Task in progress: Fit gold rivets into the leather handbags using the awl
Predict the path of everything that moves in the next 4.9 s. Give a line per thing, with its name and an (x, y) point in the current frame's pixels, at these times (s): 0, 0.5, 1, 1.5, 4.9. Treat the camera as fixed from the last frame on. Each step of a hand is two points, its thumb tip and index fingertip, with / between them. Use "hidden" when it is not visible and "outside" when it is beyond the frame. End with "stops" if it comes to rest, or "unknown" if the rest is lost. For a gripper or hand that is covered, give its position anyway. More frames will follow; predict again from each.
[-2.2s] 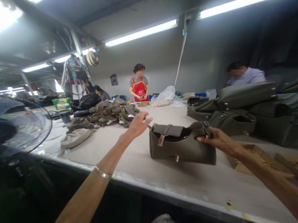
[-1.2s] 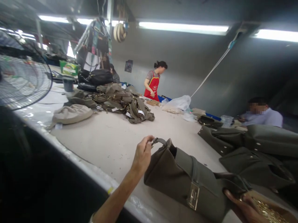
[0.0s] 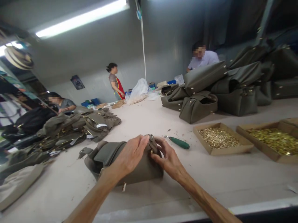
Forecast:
olive leather handbag with gold clasp: (125, 162) (133, 163) (136, 167) (127, 170) hidden
left hand: (148, 135)/(147, 147) (154, 140)/(143, 150) (149, 148)/(146, 156) (138, 159)/(135, 165) unknown
right hand: (152, 154)/(151, 138) (154, 153)/(151, 145) (149, 160)/(147, 155) (143, 166)/(143, 162) (207, 173)/(210, 173)

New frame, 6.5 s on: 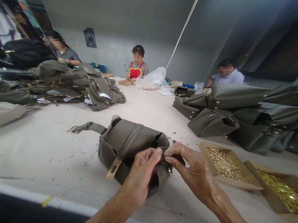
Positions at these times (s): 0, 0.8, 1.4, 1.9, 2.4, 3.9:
olive leather handbag with gold clasp: (133, 153) (132, 154) (134, 151) (132, 149) (133, 151) (130, 140)
green-handled awl: (186, 155) (186, 155) (186, 155) (186, 155) hidden (180, 148)
left hand: (164, 148)/(162, 160) (163, 147)/(162, 158) (165, 147)/(164, 157) (163, 144)/(166, 153) (168, 146)/(166, 156) (166, 144)/(162, 151)
right hand: (167, 156)/(168, 161) (161, 153)/(168, 158) (167, 154)/(167, 157) (165, 146)/(170, 153) (170, 151)/(172, 153) (185, 154)/(180, 156)

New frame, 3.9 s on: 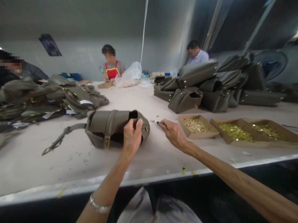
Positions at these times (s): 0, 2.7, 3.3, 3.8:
olive leather handbag with gold clasp: (116, 129) (120, 114) stops
left hand: (141, 121)/(141, 127) (120, 159)/(120, 141) (122, 150)/(115, 144) outside
right hand: (161, 126)/(159, 129) (181, 145)/(172, 142) (180, 150)/(171, 141) (178, 154)/(168, 143)

